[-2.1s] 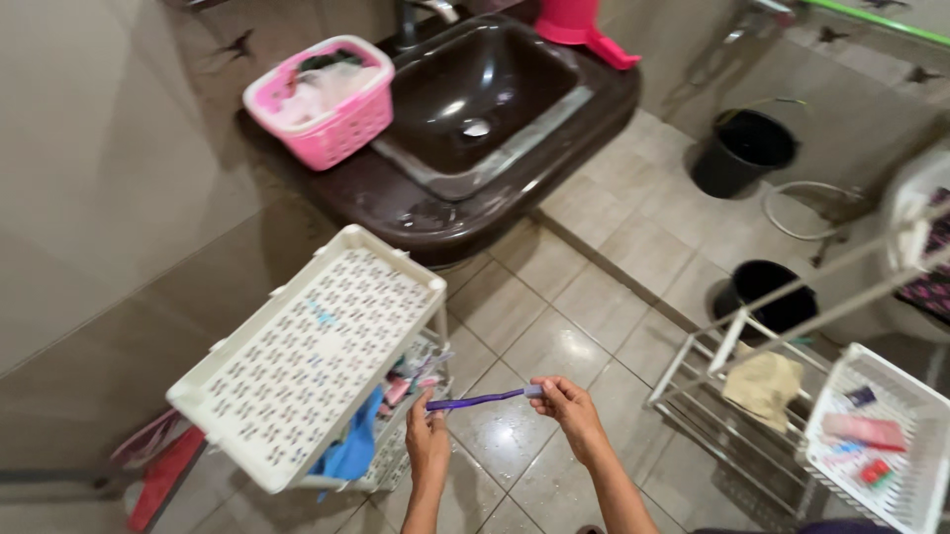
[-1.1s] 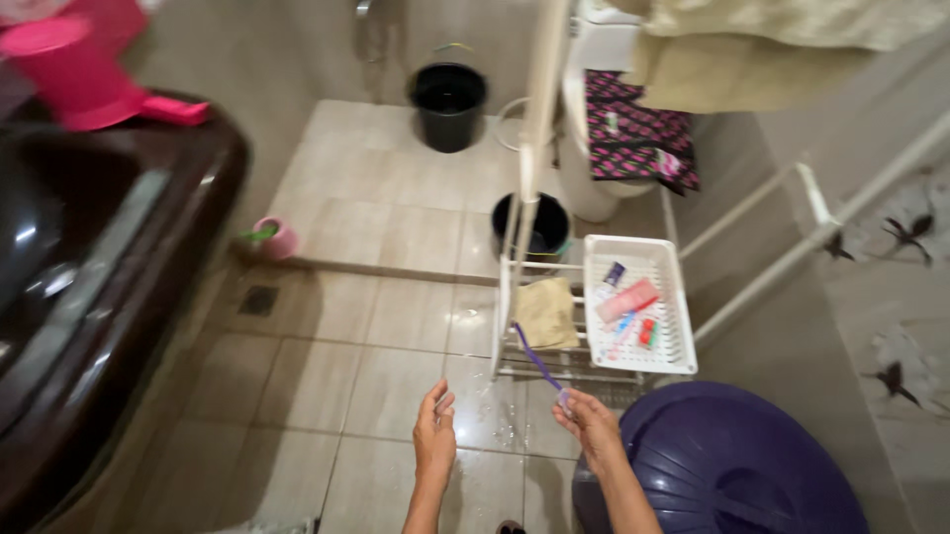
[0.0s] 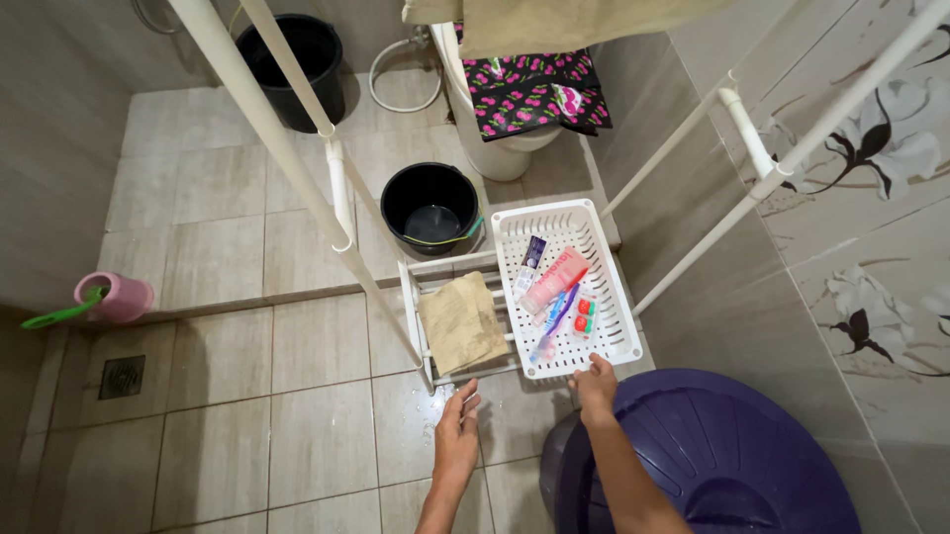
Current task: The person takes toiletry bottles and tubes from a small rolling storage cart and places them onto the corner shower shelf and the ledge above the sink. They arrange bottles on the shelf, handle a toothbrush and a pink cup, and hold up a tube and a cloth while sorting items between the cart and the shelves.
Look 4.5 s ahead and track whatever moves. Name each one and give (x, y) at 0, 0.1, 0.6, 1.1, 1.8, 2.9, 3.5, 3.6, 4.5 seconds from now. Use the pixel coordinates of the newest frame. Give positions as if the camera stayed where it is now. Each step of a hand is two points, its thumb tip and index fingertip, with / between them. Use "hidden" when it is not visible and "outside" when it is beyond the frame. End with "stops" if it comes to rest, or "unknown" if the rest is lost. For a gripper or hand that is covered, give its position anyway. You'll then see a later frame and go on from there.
clear toothbrush with purple tip: hidden (520, 363) (472, 353) hidden hidden hidden hidden hidden hidden
left hand: (471, 414)/(473, 382) (469, 415)/(471, 383) (419, 435)/(417, 398) outside/(253, 525) outside outside outside outside outside
right hand: (571, 358)/(591, 334) (573, 360)/(589, 334) (521, 392)/(527, 368) (347, 480)/(342, 460) outside outside outside outside outside

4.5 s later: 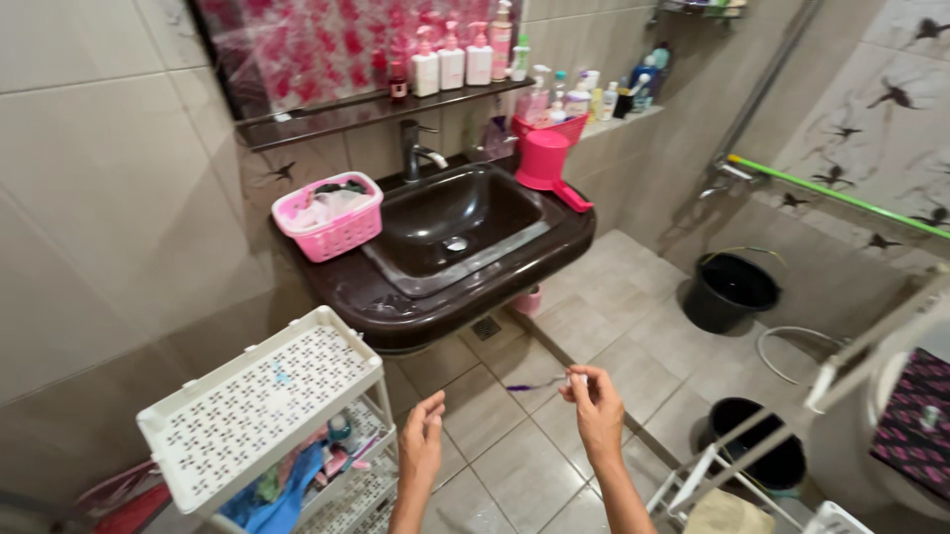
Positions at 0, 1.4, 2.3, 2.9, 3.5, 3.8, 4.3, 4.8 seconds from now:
clear toothbrush with purple tip: (543, 384) (566, 195) (557, 111) (531, 105) (511, 117) stops
left hand: (436, 413)/(439, 391) (476, 220)/(480, 207) (489, 169)/(490, 158) (486, 162)/(485, 152) (481, 168)/(478, 159) (482, 168)/(480, 158) (490, 170)/(488, 161) (494, 184)/(493, 175)
right hand: (575, 376)/(572, 371) (589, 201)/(590, 197) (570, 116)/(570, 113) (538, 106)/(538, 103) (516, 112)/(514, 102) (514, 116)/(512, 109) (547, 143)/(545, 139) (551, 204)/(554, 202)

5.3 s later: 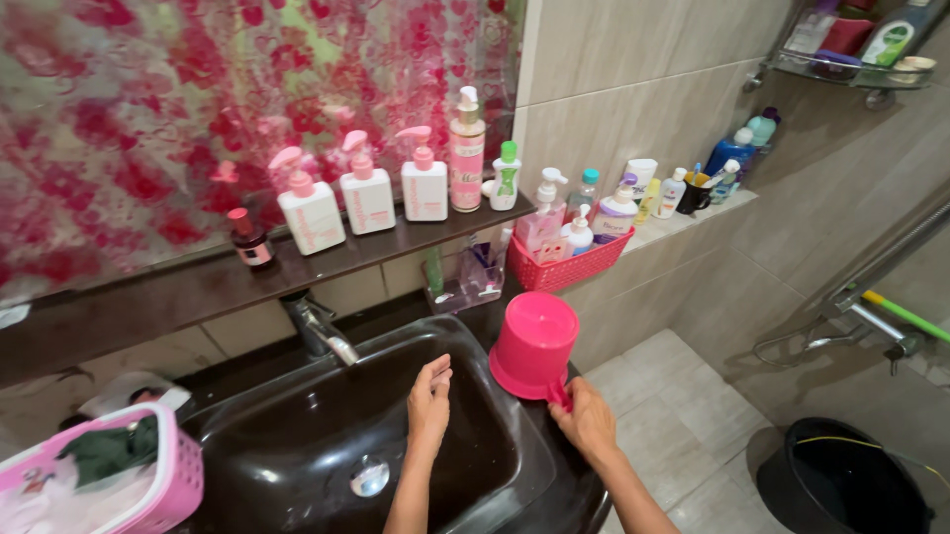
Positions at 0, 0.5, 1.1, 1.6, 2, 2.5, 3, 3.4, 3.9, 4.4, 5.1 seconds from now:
pink water dipper: (534, 349) (475, 380) outside outside outside outside hidden hidden hidden hidden hidden
left hand: (444, 377)/(446, 357) (391, 422)/(395, 398) outside/(372, 502) outside outside outside outside outside unknown
right hand: (552, 404)/(570, 394) (501, 438)/(523, 431) outside outside outside outside unknown

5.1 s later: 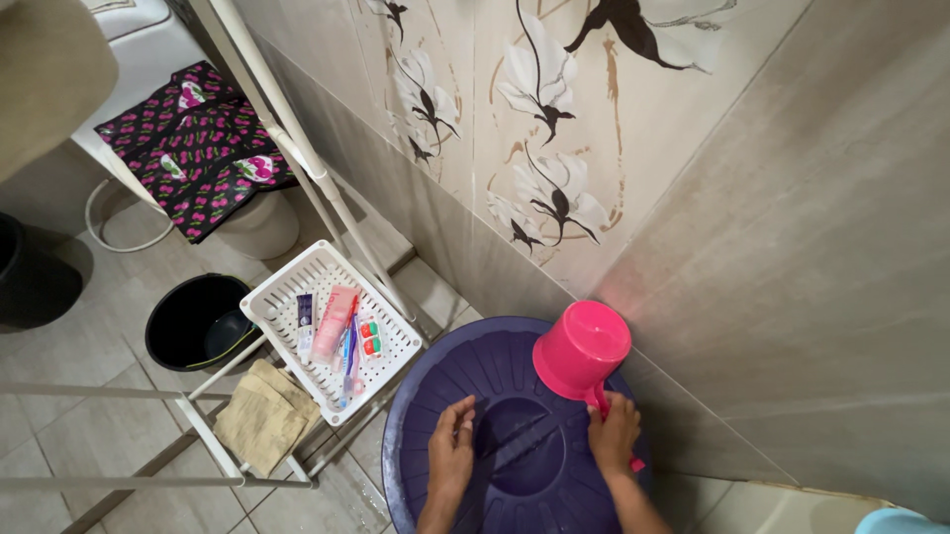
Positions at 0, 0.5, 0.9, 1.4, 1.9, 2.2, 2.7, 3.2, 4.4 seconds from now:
pink water dipper: (582, 353) (582, 351) (561, 357) (561, 357) (561, 357) hidden hidden hidden hidden
left hand: (466, 421)/(471, 399) (458, 420)/(460, 396) (388, 464)/(385, 433) outside outside outside unknown
right hand: (585, 390)/(603, 373) (590, 388)/(612, 356) (540, 435)/(548, 416) outside outside outside outside outside outside

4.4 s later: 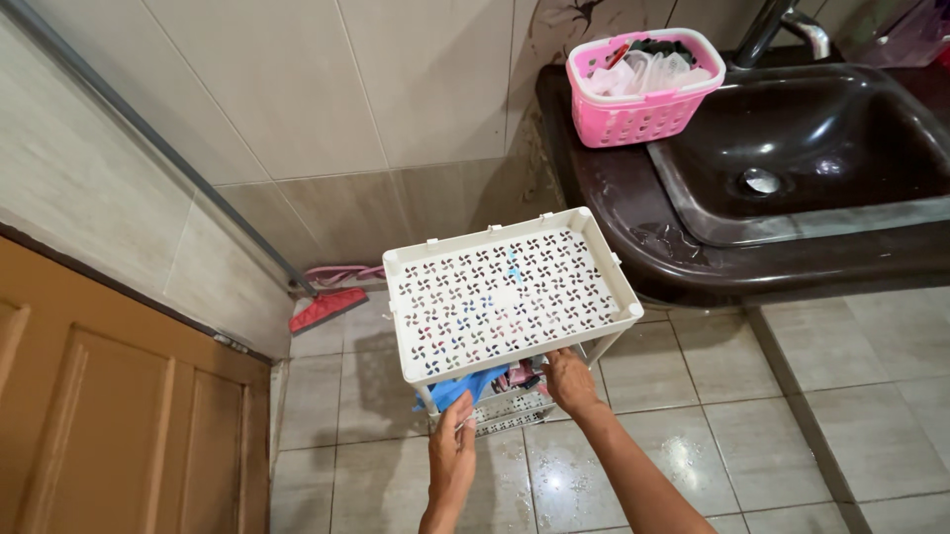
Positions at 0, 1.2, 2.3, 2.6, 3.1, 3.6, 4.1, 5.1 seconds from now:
small teal mouthwash bottle: hidden (627, 451) outside (940, 262) (860, 71) outside outside outside
left hand: (471, 417)/(467, 391) (574, 428)/(579, 405) (884, 433)/(870, 371) (880, 316)/(872, 261) (840, 135)/(820, 88) (792, 26)/outside outside outside
right hand: (539, 361)/(538, 333) (673, 442)/(666, 421) outside (909, 305)/outside (879, 116)/(888, 67) (829, 31)/outside outside outside

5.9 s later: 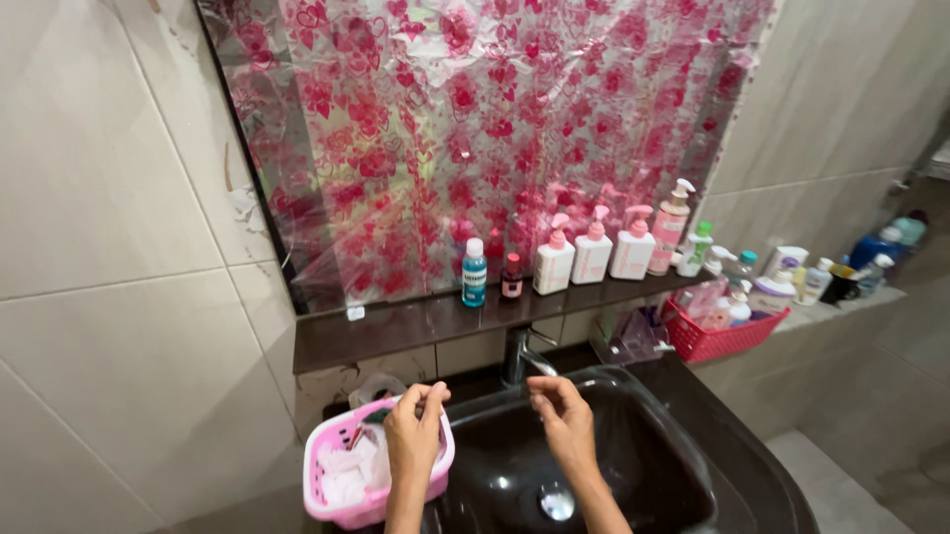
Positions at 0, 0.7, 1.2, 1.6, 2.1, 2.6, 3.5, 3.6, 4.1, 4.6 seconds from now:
left hand: (440, 386)/(440, 394) outside outside outside outside outside outside outside outside outside
right hand: (536, 395)/(532, 380) outside outside outside outside outside outside outside outside outside

